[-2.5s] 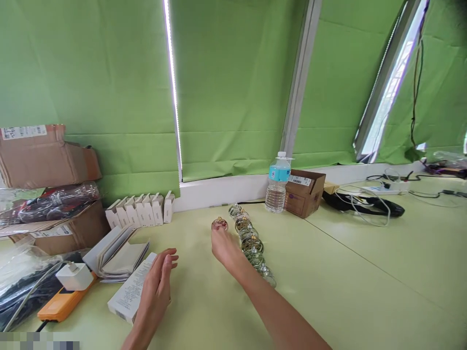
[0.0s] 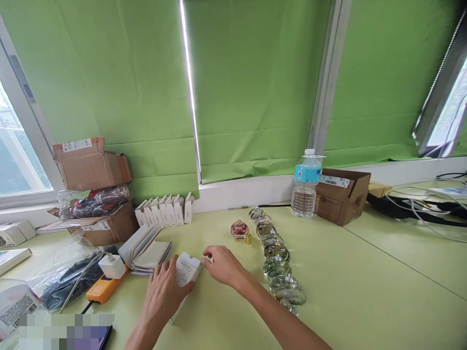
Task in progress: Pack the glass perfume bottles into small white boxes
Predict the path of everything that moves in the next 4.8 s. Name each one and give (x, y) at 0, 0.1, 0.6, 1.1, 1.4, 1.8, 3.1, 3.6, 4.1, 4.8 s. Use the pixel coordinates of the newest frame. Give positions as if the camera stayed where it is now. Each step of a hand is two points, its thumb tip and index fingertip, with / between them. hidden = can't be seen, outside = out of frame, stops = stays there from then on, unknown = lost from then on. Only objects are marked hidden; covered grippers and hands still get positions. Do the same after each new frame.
small white printed box: (185, 275) (192, 276) (202, 273) (202, 294) stops
white folded paper insert: hidden hidden (216, 227) (198, 257) (193, 259) (200, 242) (184, 245) (154, 239) (152, 246) (157, 246)
left hand: (188, 281)/(180, 259) (193, 282)/(187, 256) (205, 283)/(194, 254) (189, 274)/(186, 243) (184, 259)/(185, 250) (178, 250)/(166, 247) (181, 260)/(174, 244) (156, 247)/(147, 241) (163, 255)/(143, 245) (162, 254)/(159, 246)
right hand: (205, 261)/(204, 257) (203, 261)/(204, 259) (232, 218)/(229, 221) (209, 224)/(208, 238) (207, 230)/(207, 245) (216, 247)/(211, 248) (206, 247)/(199, 248) (205, 245)/(202, 250) (206, 250)/(203, 255) (205, 258)/(203, 266)

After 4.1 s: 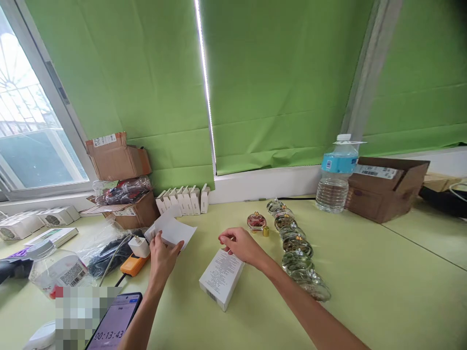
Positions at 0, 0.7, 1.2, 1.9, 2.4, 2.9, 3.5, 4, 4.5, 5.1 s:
small white printed box: (222, 277) (222, 277) (222, 277) (222, 277) (221, 277) (208, 241) (206, 229) (206, 202) stops
left hand: (182, 240)/(164, 230) (181, 240)/(179, 232) (192, 244)/(193, 234) (187, 246)/(182, 239) (214, 252)/(211, 251) (215, 256)/(207, 247) (211, 267)/(207, 243) (209, 252)/(206, 241) (206, 248)/(204, 241) (203, 243)/(202, 243)
right hand: (222, 239)/(219, 243) (222, 246)/(220, 253) (221, 249)/(218, 255) (227, 247)/(225, 249) (225, 264)/(226, 257) (213, 241)/(222, 236) (213, 243)/(216, 232) (208, 211)/(212, 209) (207, 210)/(211, 207) (206, 233)/(210, 223)

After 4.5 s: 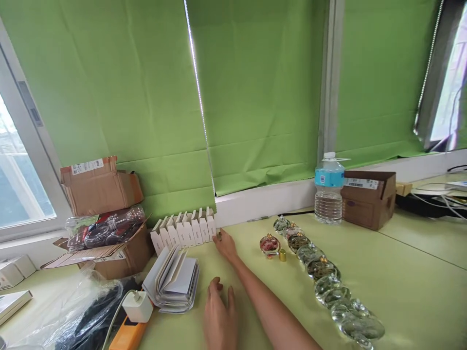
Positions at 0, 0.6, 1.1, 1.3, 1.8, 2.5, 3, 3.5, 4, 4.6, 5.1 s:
left hand: (226, 290)/(219, 280) (224, 287)/(219, 285) (240, 325)/(233, 321) outside outside outside unknown
right hand: (214, 238)/(217, 234) (220, 269)/(221, 254) outside/(247, 326) outside outside outside outside outside outside outside outside

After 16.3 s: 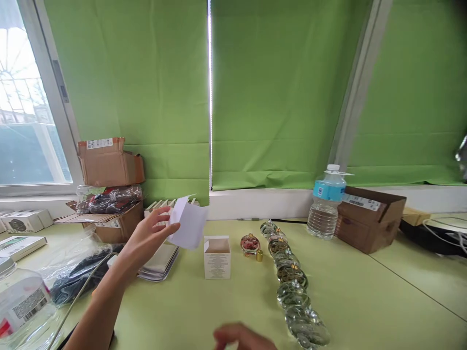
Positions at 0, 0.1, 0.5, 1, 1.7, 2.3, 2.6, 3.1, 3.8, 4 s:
white folded paper insert: (188, 224) (199, 228) (206, 229) (224, 228) (231, 226) (225, 235) (226, 235) (227, 235) (224, 238) (222, 240)
left hand: (180, 221)/(173, 210) (185, 224)/(182, 211) (207, 241)/(195, 216) (217, 238)/(210, 219) (210, 257)/(217, 243) (217, 259)/(215, 250) (213, 244)/(214, 250) (212, 244)/(217, 246) (211, 247)/(217, 248) (209, 245)/(216, 242)

